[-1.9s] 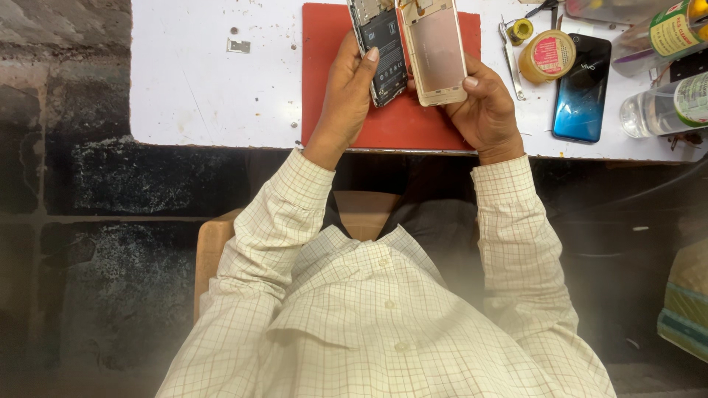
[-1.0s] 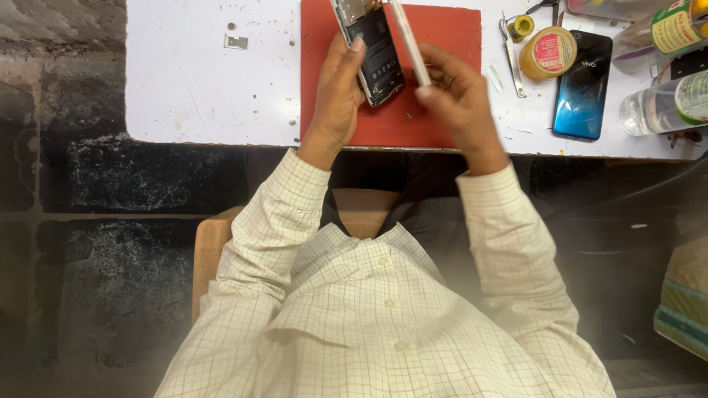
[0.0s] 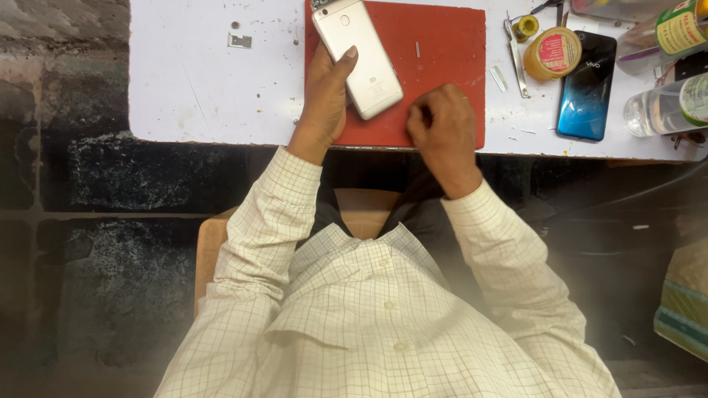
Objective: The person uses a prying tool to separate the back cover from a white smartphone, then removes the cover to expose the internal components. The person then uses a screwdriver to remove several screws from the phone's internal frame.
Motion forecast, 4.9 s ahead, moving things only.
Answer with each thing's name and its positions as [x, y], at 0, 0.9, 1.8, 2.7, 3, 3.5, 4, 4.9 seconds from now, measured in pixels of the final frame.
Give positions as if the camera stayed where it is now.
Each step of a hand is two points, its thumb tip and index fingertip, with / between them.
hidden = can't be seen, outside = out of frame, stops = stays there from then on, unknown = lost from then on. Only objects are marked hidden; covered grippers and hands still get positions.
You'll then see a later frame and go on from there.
smartphone body with black battery: [355, 59] [363, 55] [365, 51] [368, 77] [374, 86] [371, 90] [372, 88] [375, 94]
gold phone back cover: [358, 60] [365, 59] [365, 57] [371, 79] [380, 81] [381, 71] [391, 64] [402, 62]
long thin phone button strip: [417, 50] [416, 44] hidden [213, 92] stops
left hand: [354, 53]/[351, 32] [361, 54]/[359, 33] [358, 58]/[354, 32] [364, 82]/[363, 65] [353, 84]/[373, 77] [356, 104]/[376, 109] [358, 106]/[373, 113] [353, 120]/[339, 17]
right hand: [415, 108]/[422, 107] [419, 42]/[426, 47] [218, 77]/[234, 77] [394, 123]/[401, 73] [406, 115]/[410, 70] [414, 89]/[412, 73] [430, 77]/[423, 72] [435, 78]/[436, 62]

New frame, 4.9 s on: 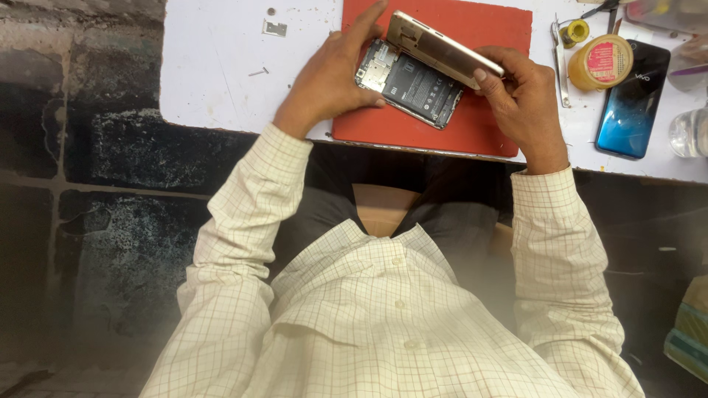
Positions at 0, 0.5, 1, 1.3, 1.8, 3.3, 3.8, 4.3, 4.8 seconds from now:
metal tweezers: [561, 64] [561, 64] [561, 64] [561, 64] [561, 64] [561, 64] [552, 58] [601, 70] [416, 89]
left hand: [385, 110]/[382, 1] [398, 126]/[381, 26] [395, 37]/[403, 22] [390, 36]/[395, 21] [392, 37]/[397, 25] [386, 39]/[391, 27] stops
right hand: [475, 70]/[478, 53] [487, 55]/[486, 40] [487, 58]/[507, 25] [417, 80]/[419, 73] [403, 65]/[407, 61] [528, 117]/[529, 103] [543, 75]/[554, 59] [578, 47]/[590, 34] [430, 93]/[424, 80]

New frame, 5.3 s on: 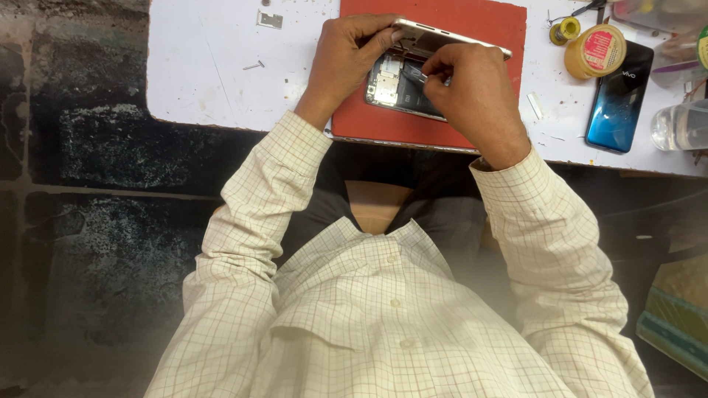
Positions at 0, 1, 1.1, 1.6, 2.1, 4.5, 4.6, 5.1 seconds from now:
gold phone back cover: [449, 41] [449, 45] [450, 45] [450, 42] [449, 45] [209, 47] [189, 39] [189, 39]
metal tweezers: [426, 78] [419, 90] [422, 89] [422, 79] [414, 82] [528, 83] stops
left hand: [396, 33]/[399, 21] [396, 33]/[400, 21] [396, 32]/[399, 20] [396, 33]/[400, 21] [394, 33]/[397, 20] outside [293, 32]/outside [379, 123]/[382, 36]
right hand: [434, 78]/[429, 67] [421, 93]/[420, 83] [423, 92]/[422, 82] [427, 77]/[427, 71] [415, 95]/[416, 88] [520, 80]/[522, 67] [507, 89]/[513, 66] [437, 130]/[493, 42]

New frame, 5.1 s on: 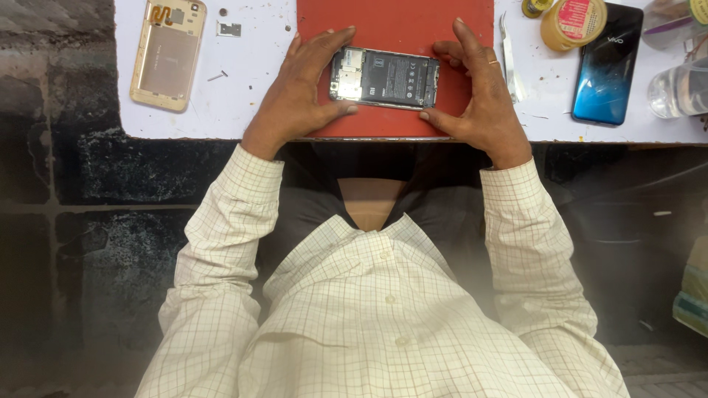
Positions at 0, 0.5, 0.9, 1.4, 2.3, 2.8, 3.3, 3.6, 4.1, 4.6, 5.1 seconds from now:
gray precision screwdriver: hidden hidden hidden hidden hidden hidden hidden [523, 96] [517, 88] [497, 85] [489, 87]
left hand: [360, 116]/[351, 30] [359, 114]/[349, 38] [359, 115]/[346, 32] [361, 118]/[351, 42] [363, 124]/[353, 50] [368, 124]/[359, 50] [364, 116]/[359, 48] [365, 116]/[358, 48] [360, 109]/[350, 33] [346, 98]/[347, 37] [344, 98]/[349, 37]
right hand: [419, 118]/[460, 23] [418, 119]/[481, 30] [420, 117]/[483, 28] [567, 76]/[571, 77] unknown

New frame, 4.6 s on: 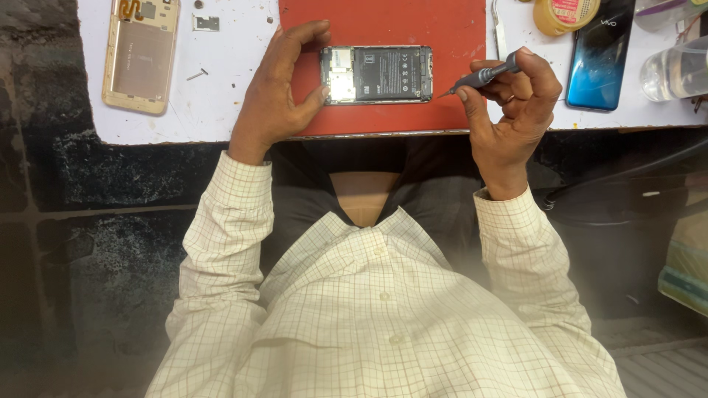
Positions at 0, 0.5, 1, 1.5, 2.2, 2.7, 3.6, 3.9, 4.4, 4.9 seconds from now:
gray precision screwdriver: [482, 76] [475, 78] [469, 79] [459, 79] [463, 79] [461, 74] [463, 79] [461, 79] [467, 76] [464, 87]
left hand: [326, 93]/[323, 28] [324, 93]/[325, 28] [315, 92]/[323, 28] [311, 91]/[326, 27] [329, 96]/[330, 26] [344, 111]/[328, 22] stops
right hand: [460, 86]/[521, 59] [455, 89]/[508, 59] [447, 89]/[491, 57] [435, 82]/[464, 75] [439, 74]/[462, 66] [444, 90]/[455, 65] [443, 84]/[458, 59] [444, 83]/[451, 61] [445, 86]/[458, 55] [461, 95]/[459, 74]

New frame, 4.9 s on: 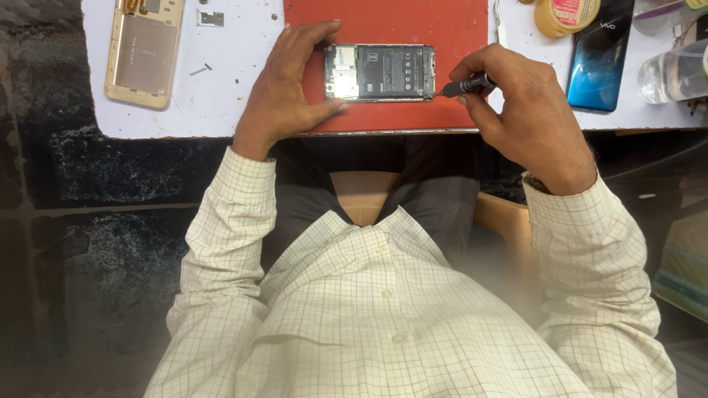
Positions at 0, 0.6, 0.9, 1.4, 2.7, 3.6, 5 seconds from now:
gray precision screwdriver: [468, 85] [482, 68] [465, 69] [492, 68] [487, 64] [475, 71] [455, 70]
left hand: [346, 112]/[335, 27] [392, 88]/[384, 61] [400, 81]/[396, 72] [274, 39]/[265, 40] [356, 104]/[339, 39] stops
right hand: [464, 94]/[463, 73] [470, 74]/[511, 57] [457, 76]/[497, 56] [479, 75]/[519, 59] [474, 71]/[515, 34] [462, 79]/[496, 44] [430, 87]/[474, 48]

